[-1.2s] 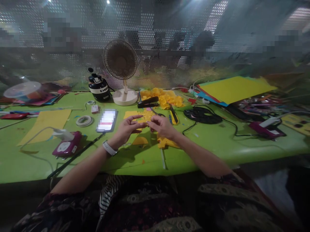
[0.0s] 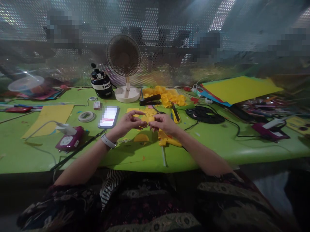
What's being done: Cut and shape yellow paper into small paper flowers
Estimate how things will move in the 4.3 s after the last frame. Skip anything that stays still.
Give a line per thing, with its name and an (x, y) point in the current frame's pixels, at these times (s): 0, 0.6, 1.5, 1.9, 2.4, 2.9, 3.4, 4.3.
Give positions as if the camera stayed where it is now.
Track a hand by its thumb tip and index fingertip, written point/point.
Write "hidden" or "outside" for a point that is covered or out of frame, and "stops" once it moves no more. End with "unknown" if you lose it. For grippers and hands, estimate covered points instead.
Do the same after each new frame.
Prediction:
left hand: (146, 122)/(144, 114) (143, 124)/(144, 117) (145, 121)/(142, 125) (148, 123)/(146, 125) (148, 124)/(149, 126) (148, 124)/(149, 125) (148, 123)/(149, 126) (149, 127)/(148, 132)

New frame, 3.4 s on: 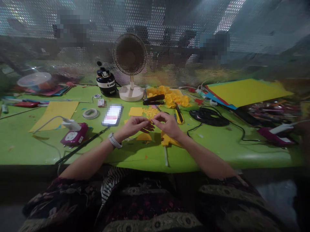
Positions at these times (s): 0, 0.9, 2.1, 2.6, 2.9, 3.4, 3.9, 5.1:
small yellow paper cutout: (150, 121) (151, 125) (148, 119) (147, 119) (147, 118) (148, 119) (146, 115) (145, 113)
black-handled scissors: (164, 112) (164, 112) (164, 112) (163, 114) (163, 114) (165, 115) (163, 111) (143, 120)
left hand: (152, 122)/(152, 125) (153, 126)/(152, 131) (151, 118)/(148, 122) (149, 118)/(147, 119) (149, 118)/(147, 119) (148, 118)/(148, 120) (145, 114)/(143, 114) (142, 111)/(141, 113)
right hand: (152, 120)/(154, 121) (149, 122)/(156, 129) (167, 110)/(167, 111) (164, 119)/(168, 120) (165, 118)/(169, 119) (167, 119)/(170, 120) (163, 113)/(166, 111) (148, 127)/(156, 125)

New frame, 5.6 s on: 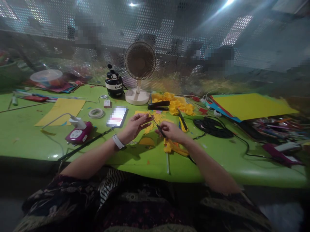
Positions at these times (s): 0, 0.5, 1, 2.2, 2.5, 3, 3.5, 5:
black-handled scissors: (159, 127) (159, 127) (158, 126) (158, 126) (159, 126) (159, 126) (160, 126) (169, 120)
right hand: (153, 132)/(160, 130) (153, 131)/(161, 130) (152, 130)/(160, 131) (153, 130)/(161, 132) (153, 131)/(162, 131) (154, 131)/(162, 132) (155, 131)/(163, 131) (166, 123)/(170, 127)

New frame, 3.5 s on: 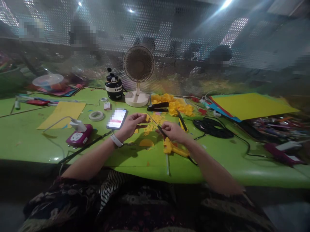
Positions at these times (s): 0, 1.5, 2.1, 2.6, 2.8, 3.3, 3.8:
small yellow paper cutout: (147, 118) (151, 121) (154, 124) (153, 128) (152, 131) (151, 131) (154, 125)
yellow paper semicircle: (146, 143) (146, 143) (146, 143) (146, 143) (146, 143) (147, 136) (152, 126)
black-handled scissors: (158, 127) (168, 122) (163, 122) stops
left hand: (146, 116)/(144, 118) (149, 119)/(148, 120) (156, 131)/(157, 121) (154, 132)/(154, 128) (150, 134)/(149, 131) (146, 139)/(145, 136) (151, 124)/(150, 120)
right hand: (154, 132)/(163, 132) (166, 124)/(170, 128) (158, 123)/(158, 126) (154, 131)/(157, 132) (151, 134)/(155, 135) (153, 132)/(156, 133) (155, 127)/(158, 130)

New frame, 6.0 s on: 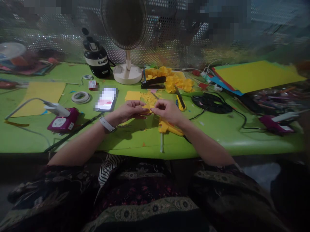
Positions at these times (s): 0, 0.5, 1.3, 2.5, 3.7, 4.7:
small yellow paper cutout: (149, 108) (148, 108) (150, 109) (154, 106) (150, 107) (140, 119)
black stapler: (153, 83) (153, 83) (153, 83) (154, 83) (120, 105) (126, 117)
left hand: (148, 111)/(147, 108) (148, 111)/(147, 108) (149, 111)/(145, 111) (150, 83)/(149, 76) (120, 108)/(116, 105) (126, 122)/(123, 117)
right hand: (150, 110)/(156, 111) (149, 109)/(155, 107) (148, 110)/(155, 110) (157, 107)/(160, 107) (151, 110)/(156, 109) (141, 120)/(146, 119)

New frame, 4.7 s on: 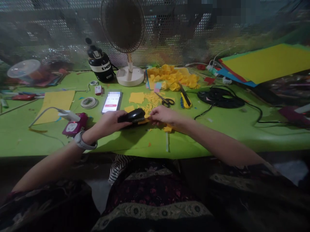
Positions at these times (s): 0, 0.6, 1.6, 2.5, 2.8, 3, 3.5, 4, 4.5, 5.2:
small yellow paper cutout: (145, 120) (142, 118) (140, 116) (142, 113) (145, 108) (148, 104) (144, 100) (144, 99) (147, 95) (140, 110)
black stapler: (131, 119) (125, 122) stops
yellow hot glue gun: (169, 128) (169, 128) (169, 128) (217, 117) (216, 113) (217, 112) (218, 114) (219, 109) stops
left hand: (131, 123)/(129, 119) (141, 135)/(144, 125) (197, 141)/(200, 132) (214, 124)/(209, 114) (214, 111)/(212, 113) (218, 120)/(220, 119) (219, 120)/(222, 118) (219, 115)/(222, 117) unknown
right hand: (146, 121)/(150, 120) (141, 121)/(145, 120) (142, 119)/(142, 120) (143, 114)/(146, 116) (148, 107)/(152, 108) (153, 102)/(156, 103) (149, 100)/(153, 100) (148, 99)/(152, 99) (150, 96)/(155, 96) (141, 110)/(146, 111)

